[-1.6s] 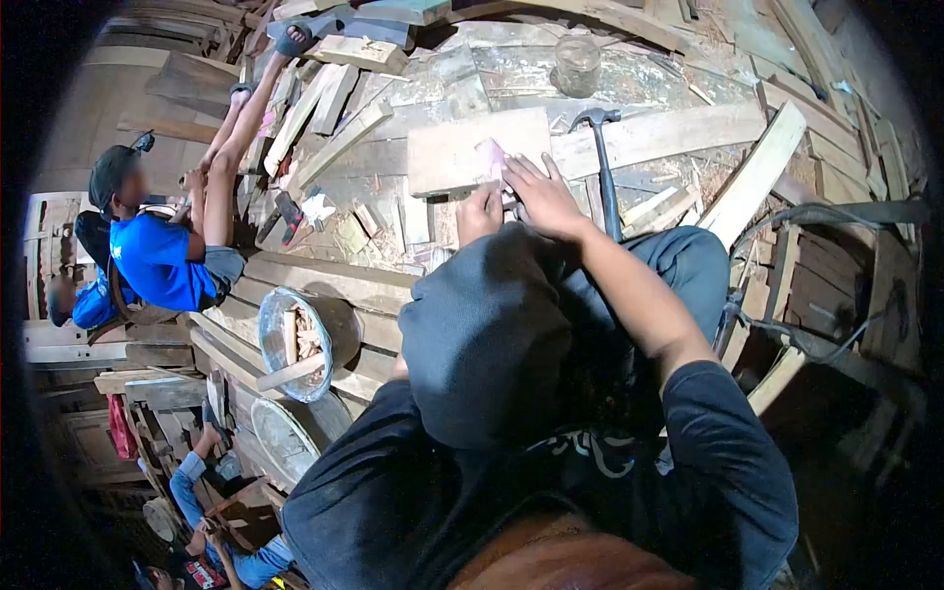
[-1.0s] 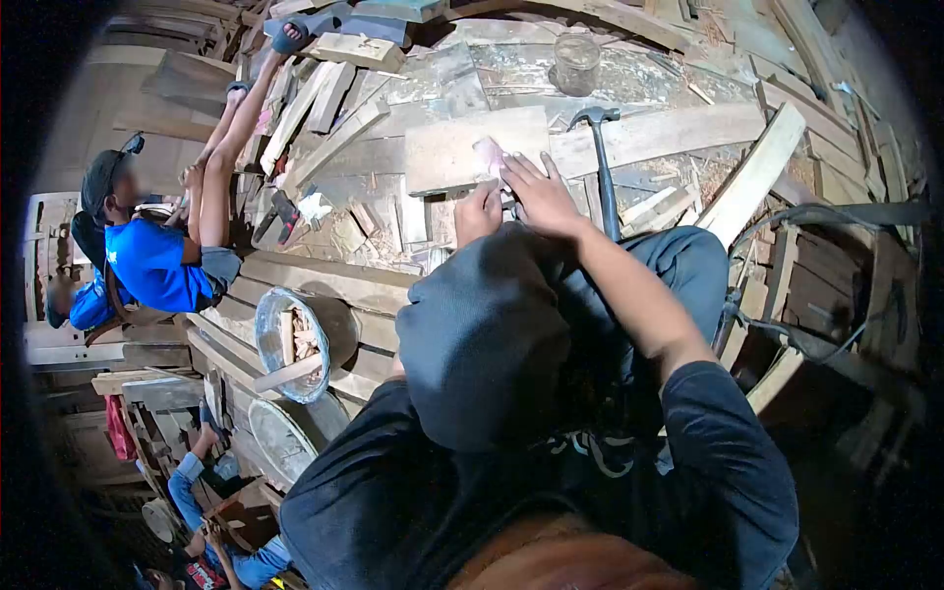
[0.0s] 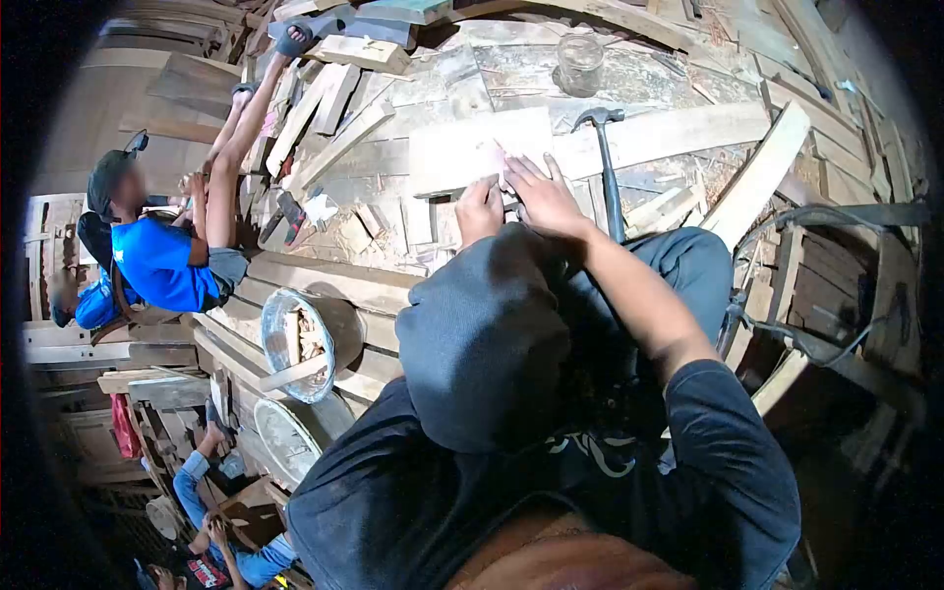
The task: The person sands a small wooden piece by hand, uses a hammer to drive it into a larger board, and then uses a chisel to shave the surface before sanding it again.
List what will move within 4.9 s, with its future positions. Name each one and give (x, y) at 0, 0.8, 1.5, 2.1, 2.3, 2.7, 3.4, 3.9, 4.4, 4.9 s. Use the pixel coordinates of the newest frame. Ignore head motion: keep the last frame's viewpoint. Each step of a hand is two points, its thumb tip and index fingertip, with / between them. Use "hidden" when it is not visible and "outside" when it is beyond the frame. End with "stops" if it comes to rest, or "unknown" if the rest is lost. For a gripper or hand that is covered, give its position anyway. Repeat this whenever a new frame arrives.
small tapered wooden peg: hidden hidden (368, 146) (347, 290) (376, 282) (369, 294) (384, 283) (406, 198) (491, 182) (487, 180)
pinkish sandpaper piece: (493, 155) (495, 155) (492, 182) (492, 182) (492, 182) (492, 182) (492, 182) (492, 182) (496, 168) (489, 162)
left hand: (494, 188)/(494, 177) (496, 192)/(498, 183) (349, 180)/(345, 146) (357, 332)/(302, 318) (357, 332)/(312, 315) (360, 325)/(337, 276) (374, 316)/(349, 328) (391, 222)/(379, 205) (489, 191)/(493, 181) (481, 185)/(482, 178)
right hand: (527, 199)/(509, 171) (527, 202)/(510, 174) (484, 155)/(476, 132) (417, 282)/(409, 213) (414, 274)/(408, 217) (393, 307)/(379, 238) (416, 282)/(426, 245) (490, 176)/(517, 115) (513, 195)/(517, 165) (520, 185)/(516, 172)

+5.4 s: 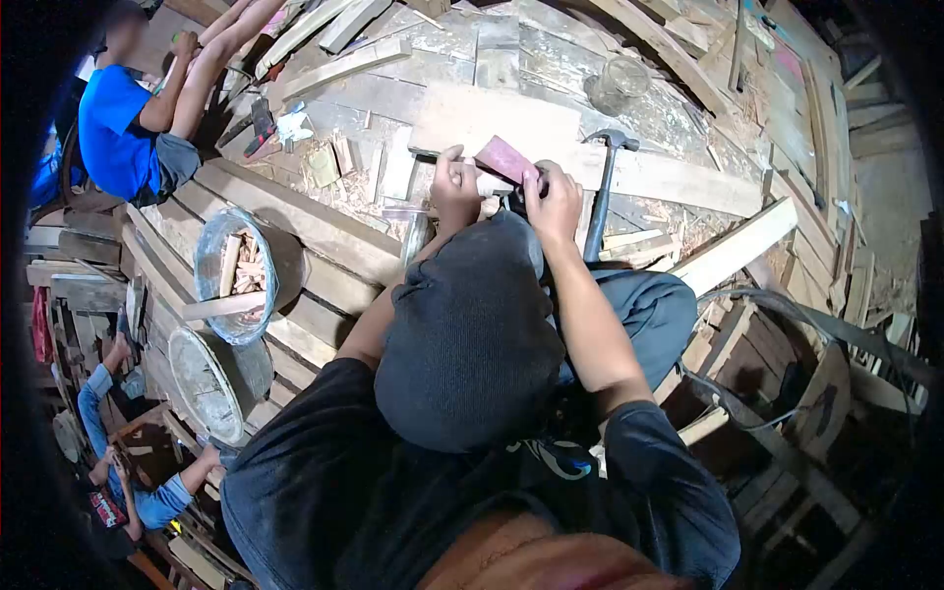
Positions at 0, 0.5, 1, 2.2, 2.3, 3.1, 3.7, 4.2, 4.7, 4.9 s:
small tapered wooden peg: (468, 161) hidden hidden hidden (498, 173) (498, 174) (498, 176) (497, 170) (496, 164) (499, 162)
left hand: (469, 161)/(466, 150) (492, 173)/(495, 157) (494, 174)/(496, 162) (498, 172)/(500, 160) (493, 180)/(494, 169) (492, 178)/(494, 169) (494, 179)/(495, 165) (496, 177)/(498, 166) (495, 176)/(497, 162) (497, 173)/(497, 157)
right hand: (529, 175)/(537, 166) (505, 197)/(508, 164) stops

